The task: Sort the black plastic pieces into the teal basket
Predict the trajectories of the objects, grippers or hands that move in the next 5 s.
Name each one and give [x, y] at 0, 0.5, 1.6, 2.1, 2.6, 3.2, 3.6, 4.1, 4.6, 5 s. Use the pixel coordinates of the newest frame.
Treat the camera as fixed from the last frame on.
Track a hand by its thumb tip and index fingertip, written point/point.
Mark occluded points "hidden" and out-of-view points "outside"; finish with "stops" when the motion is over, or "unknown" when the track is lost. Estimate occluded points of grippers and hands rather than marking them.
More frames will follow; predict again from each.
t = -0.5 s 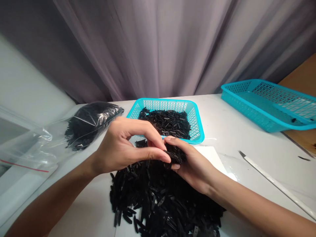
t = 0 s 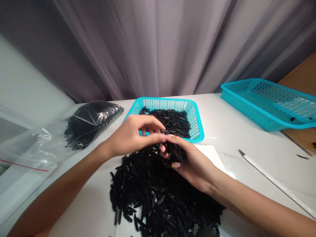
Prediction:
handful of black plastic pieces: [175, 153] [178, 150] [178, 150] [177, 150] [177, 150] [176, 152] [178, 150] [178, 149] [178, 150] [180, 147]
small black plastic piece: [164, 134] [168, 150] [165, 138] [164, 139] [164, 143] [145, 110] [161, 124] [163, 127] [158, 120] hidden
left hand: [164, 137]/[164, 127] [167, 150]/[166, 150] [163, 136]/[160, 140] [164, 137]/[162, 142] [162, 141]/[161, 141] [150, 111]/[148, 112] [161, 122]/[159, 123] [162, 121]/[159, 125] [159, 116]/[155, 118] [175, 165]/[173, 151]
right hand: [165, 137]/[163, 142] [168, 134]/[168, 139] [168, 133]/[167, 139] [167, 134]/[166, 140] [167, 133]/[166, 140] [166, 135]/[165, 142] [167, 134]/[166, 140] [167, 133]/[166, 141] [167, 133]/[166, 140] [171, 131]/[172, 135]

